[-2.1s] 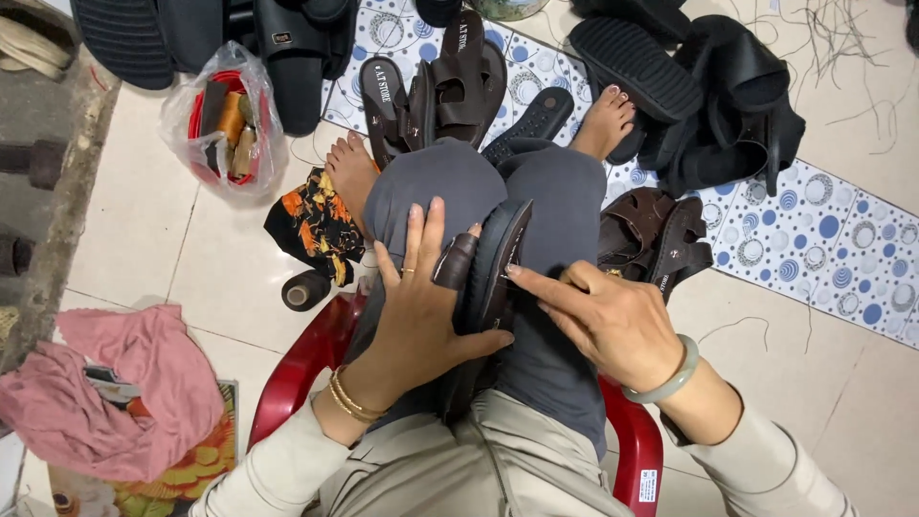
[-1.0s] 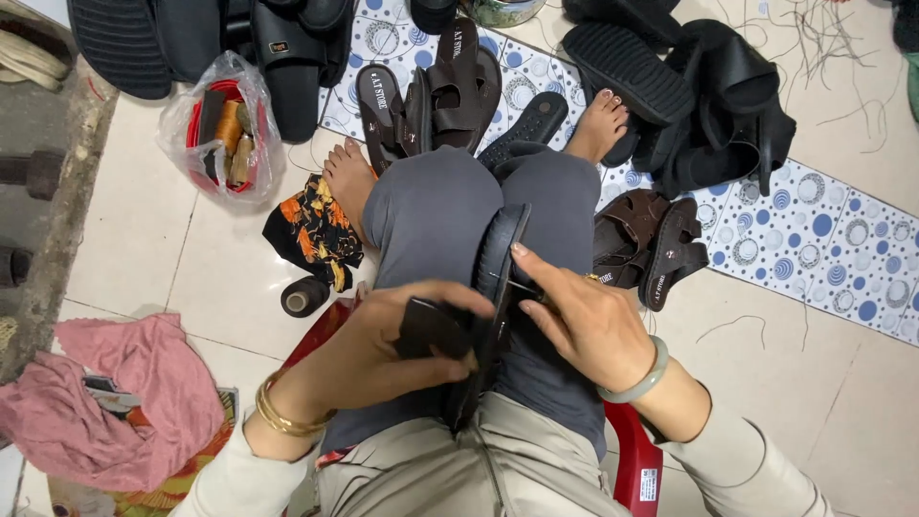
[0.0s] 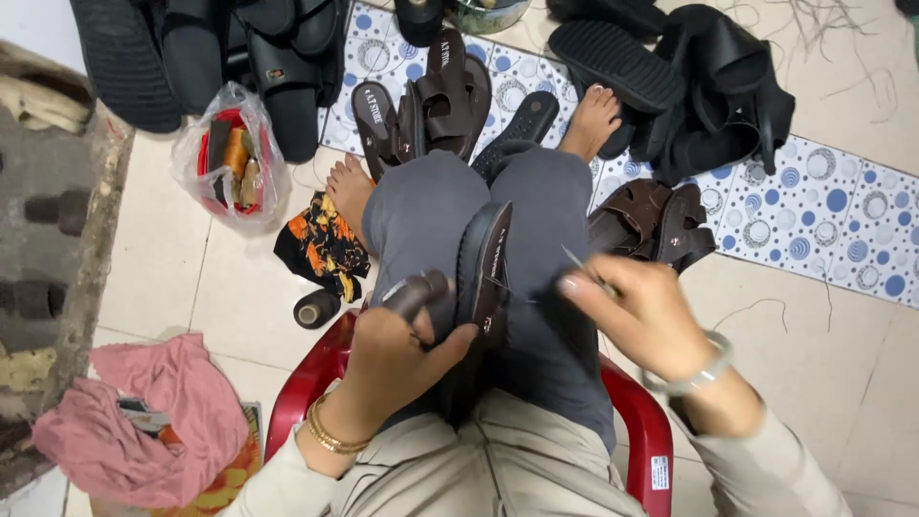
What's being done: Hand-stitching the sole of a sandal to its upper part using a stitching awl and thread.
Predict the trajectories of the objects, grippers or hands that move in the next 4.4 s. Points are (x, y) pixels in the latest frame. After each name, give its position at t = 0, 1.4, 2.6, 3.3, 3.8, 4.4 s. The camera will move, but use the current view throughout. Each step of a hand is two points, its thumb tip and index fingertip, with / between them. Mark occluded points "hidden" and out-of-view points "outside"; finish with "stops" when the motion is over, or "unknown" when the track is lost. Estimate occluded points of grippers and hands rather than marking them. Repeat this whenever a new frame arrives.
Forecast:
dark brown sandal: (480, 299) (473, 291) (464, 294) (463, 308) (464, 294) (454, 307)
wooden-handled stitching awl: (592, 276) (522, 279) (540, 288) (502, 284) (500, 280) (494, 280)
thin stitching thread: (517, 294) (492, 268) hidden hidden hidden hidden
left hand: (480, 326)/(445, 305) (482, 321)/(445, 342) (363, 39)/(403, 44) (422, 289)/(395, 224) (489, 322)/(450, 228) (469, 323)/(429, 247)
right hand: (559, 296)/(571, 302) (496, 293)/(497, 293) (504, 284)/(534, 296) (522, 290)/(491, 264) (521, 289)/(487, 259) (494, 287)/(468, 242)

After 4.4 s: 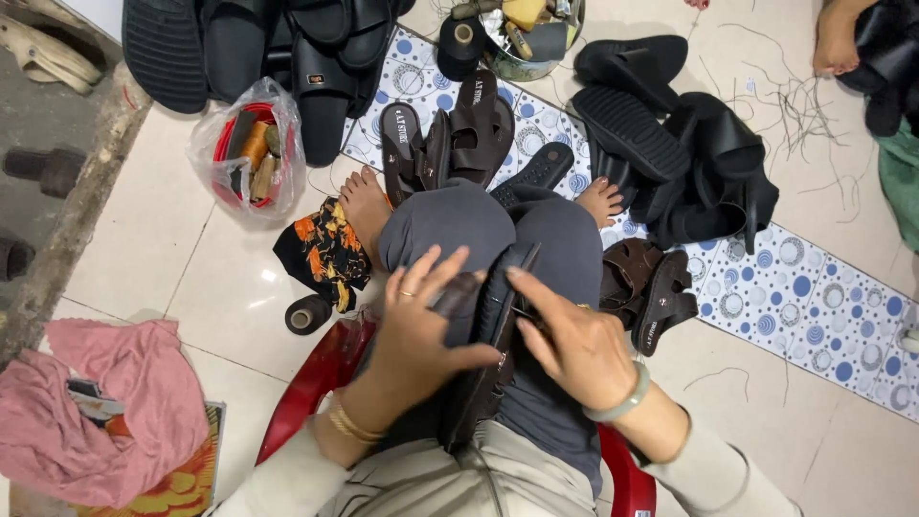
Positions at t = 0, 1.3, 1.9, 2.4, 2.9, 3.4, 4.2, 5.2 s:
dark brown sandal: (490, 337) (508, 330) (503, 333) (517, 377) (502, 352) (499, 341) (499, 341) (496, 322)
wooden-handled stitching awl: (531, 317) (574, 329) (562, 334) (604, 391) (541, 368) (795, 361) (587, 316) hidden
thin stitching thread: hidden (543, 319) (524, 320) (520, 337) (515, 352) (577, 343) (448, 288) hidden
left hand: (503, 355)/(473, 276) (509, 346)/(499, 269) (501, 353)/(455, 344) (511, 381)/(493, 309) (505, 369)/(478, 332) (463, 373)/(485, 369) (316, 179)/(321, 193) (515, 352)/(485, 263)
right hand: (529, 324)/(513, 278) (609, 353)/(565, 290) (527, 345)/(542, 315) (579, 374)/(566, 377) (523, 367)/(525, 361) (844, 318)/(832, 271) (580, 321)/(571, 298) (550, 334)/(520, 303)

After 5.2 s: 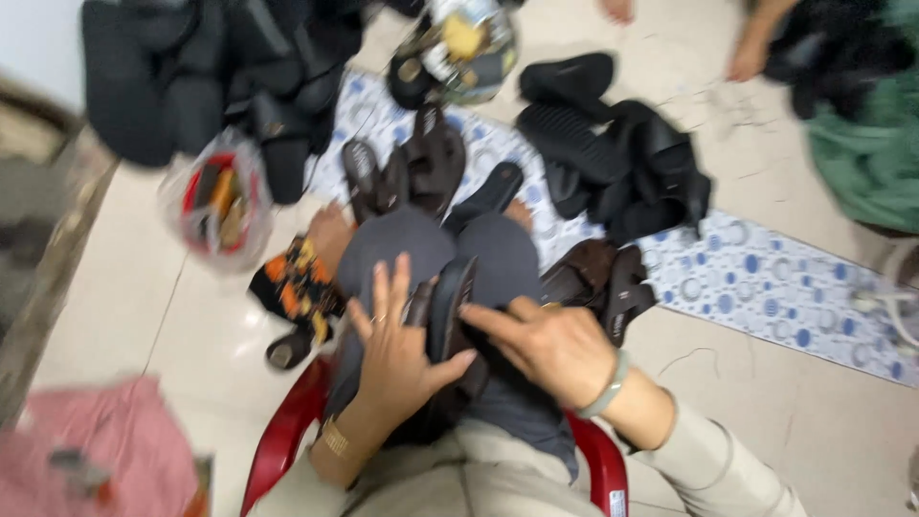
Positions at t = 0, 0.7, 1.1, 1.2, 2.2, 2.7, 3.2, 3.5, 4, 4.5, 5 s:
dark brown sandal: (449, 333) (445, 341) (442, 332) (440, 334) (447, 341) (458, 354) (441, 369) (450, 358) (450, 358) (446, 364) (441, 350)
wooden-handled stitching awl: hidden hidden (466, 323) (464, 318) (503, 325) (590, 460) (851, 478) (525, 387) (536, 387) (472, 358) (467, 346)
thin stitching thread: hidden hidden (423, 314) (420, 308) (462, 321) (517, 433) (507, 349) (468, 366) (424, 309) hidden hidden
left hand: (471, 359)/(436, 281) (480, 357)/(434, 279) (425, 401)/(427, 351) (424, 390)/(425, 363) (452, 361)/(408, 278) (466, 392)/(437, 337) (453, 388)/(427, 307) (428, 422)/(422, 422) (328, 146)/(362, 150) (418, 360)/(376, 288) (468, 371)/(427, 291)
right hand: (494, 338)/(465, 314) (478, 324)/(451, 284) (473, 332)/(454, 296) (473, 328)/(454, 292) (484, 326)/(486, 321) (577, 482)/(578, 476) (886, 419)/(874, 378) (515, 389)/(507, 363) (510, 366)/(537, 387) (486, 362)/(457, 341) (485, 355)/(461, 320)

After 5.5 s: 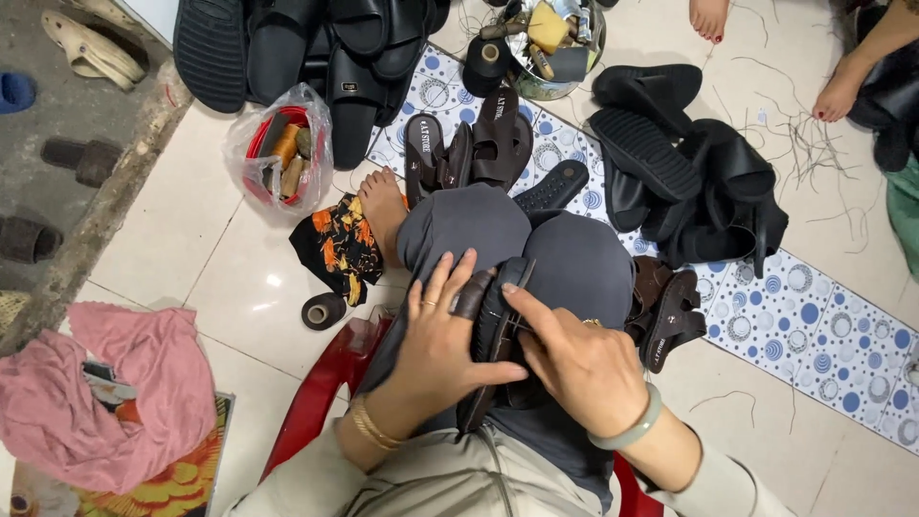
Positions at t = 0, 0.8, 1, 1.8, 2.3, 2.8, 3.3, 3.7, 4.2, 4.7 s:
dark brown sandal: (497, 333) (513, 338) (523, 344) (514, 346) (513, 341) (513, 341) (508, 332) (506, 329) (505, 339) (511, 336)
wooden-handled stitching awl: (526, 329) (623, 353) (655, 360) (643, 359) (635, 359) (609, 322) (544, 325) hidden hidden hidden
thin stitching thread: hidden (500, 317) (594, 330) (576, 344) (526, 324) (476, 303) hidden hidden hidden hidden
left hand: (514, 367)/(490, 275) (485, 346)/(474, 282) (500, 342)/(489, 289) (504, 372)/(492, 290) (479, 133)/(494, 154) (343, 168)/(350, 168) (536, 364)/(510, 260) (532, 358)/(503, 262) (468, 381)/(484, 323) (513, 341)/(507, 272)
right hand: (527, 336)/(517, 291) (563, 351)/(541, 306) (676, 383)/(636, 337) (842, 380)/(845, 380) (589, 358)/(600, 359) (620, 343)/(613, 312) (560, 340)/(543, 309) (552, 341)/(519, 287) (545, 335)/(540, 296) (581, 352)/(556, 304)

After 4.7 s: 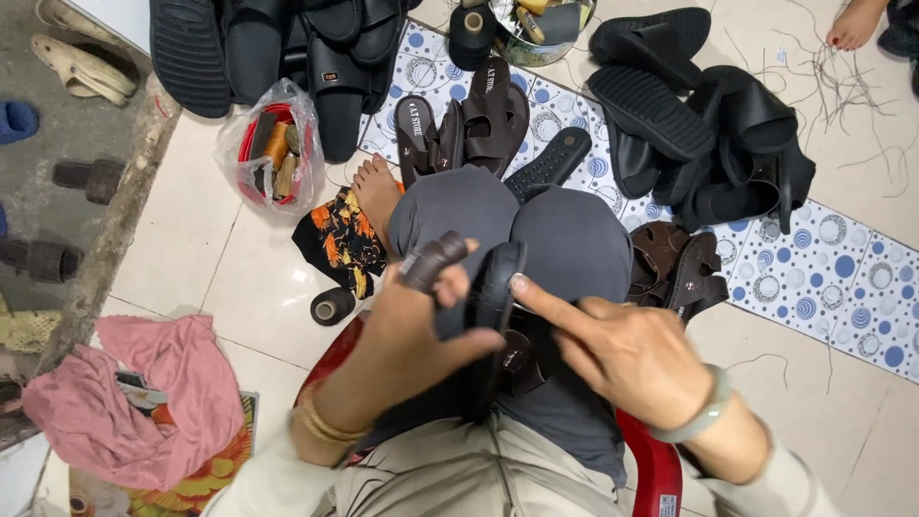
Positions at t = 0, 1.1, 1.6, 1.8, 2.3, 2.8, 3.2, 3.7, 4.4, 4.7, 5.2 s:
wooden-handled stitching awl: hidden (626, 388) (714, 394) (612, 382) (713, 385) (529, 346) (528, 344) (523, 345) (595, 363) (627, 372) (557, 355)
thin stitching thread: hidden (530, 380) (563, 371) (514, 362) (551, 347) hidden hidden hidden (483, 331) (562, 358) (522, 356)
left hand: (490, 331)/(477, 261) (501, 364)/(489, 301) (484, 401)/(461, 384) (465, 316)/(483, 332) (330, 202)/(341, 210) (510, 352)/(460, 338) (508, 351)/(463, 339) (509, 366)/(467, 308) (496, 366)/(470, 321) (502, 352)/(481, 316) (521, 370)/(477, 280)
right hand: (566, 336)/(533, 289) (565, 371)/(575, 372) (697, 391)/(693, 341) (576, 383)/(573, 373) (721, 331)/(711, 317) (546, 357)/(527, 323) (543, 356)/(527, 320) (527, 351)/(517, 312) (552, 359)/(525, 322) (645, 400)/(626, 372) (536, 369)/(543, 340)

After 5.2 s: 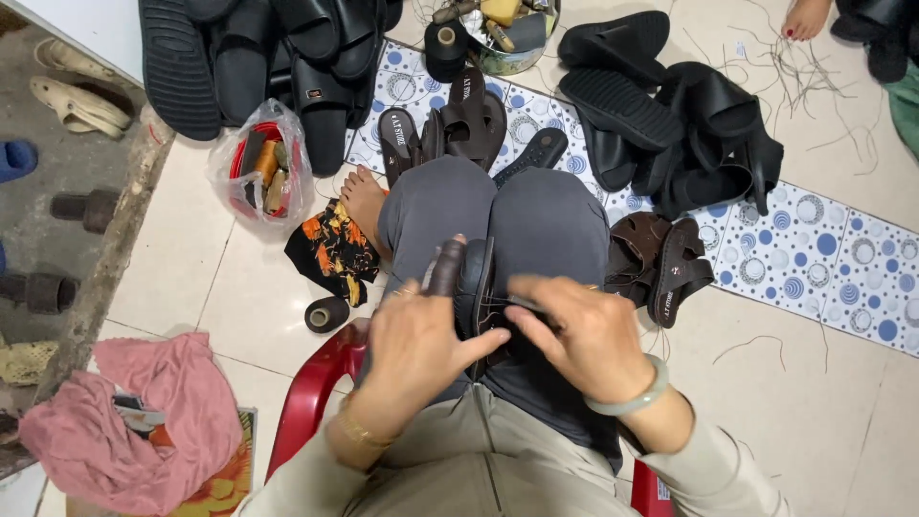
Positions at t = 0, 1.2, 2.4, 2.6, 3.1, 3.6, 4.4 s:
wooden-handled stitching awl: (527, 304) (574, 327) (850, 347) (604, 352) (637, 335) (507, 320) (499, 310)
thin stitching thread: (494, 309) (505, 322) (510, 341) (498, 319) (530, 306) hidden hidden
left hand: (499, 332)/(451, 249) (487, 325)/(456, 264) (436, 364)/(456, 364) (468, 302)/(465, 290) (290, 163)/(327, 184) (490, 334)/(451, 269) (499, 329)/(458, 289)
right hand: (509, 321)/(513, 291) (542, 334)/(547, 332) (823, 330)/(834, 324) (590, 346)/(577, 299) (638, 283)/(644, 307) (533, 328)/(497, 299) (521, 314)/(473, 270)

